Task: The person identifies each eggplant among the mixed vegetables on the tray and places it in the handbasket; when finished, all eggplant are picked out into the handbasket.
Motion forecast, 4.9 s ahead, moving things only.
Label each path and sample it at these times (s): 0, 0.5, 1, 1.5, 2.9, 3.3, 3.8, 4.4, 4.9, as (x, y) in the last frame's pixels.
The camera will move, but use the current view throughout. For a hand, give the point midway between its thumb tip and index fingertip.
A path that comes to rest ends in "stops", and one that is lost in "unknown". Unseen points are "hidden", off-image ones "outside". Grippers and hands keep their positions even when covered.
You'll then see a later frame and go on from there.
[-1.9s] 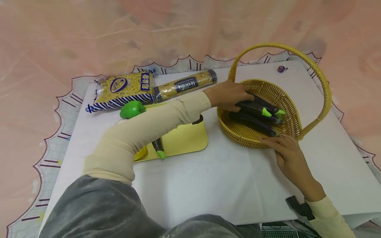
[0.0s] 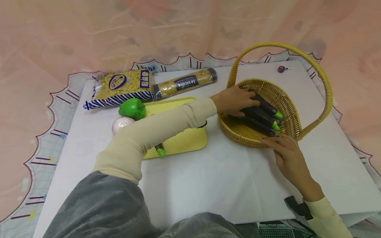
dark purple eggplant with green stem: (159, 147) (159, 147) (159, 147) (159, 147) (150, 139) (160, 134) (171, 127) (183, 122) (194, 118)
left hand: (247, 111) (216, 113) (176, 121) (156, 130) (148, 136) (158, 133) (169, 126) (178, 122) (189, 118)

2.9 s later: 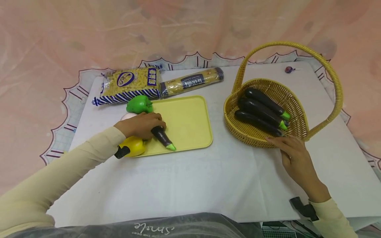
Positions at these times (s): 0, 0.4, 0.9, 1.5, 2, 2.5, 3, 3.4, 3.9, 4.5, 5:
dark purple eggplant with green stem: (160, 134) (170, 130) (180, 123) (192, 118) (203, 114) (230, 109) (265, 107) (275, 108) (278, 106) (276, 109) (273, 107)
left hand: (155, 133) (164, 130) (175, 124) (184, 120) (196, 116) (221, 110) (254, 106) (264, 105) (269, 102) stops

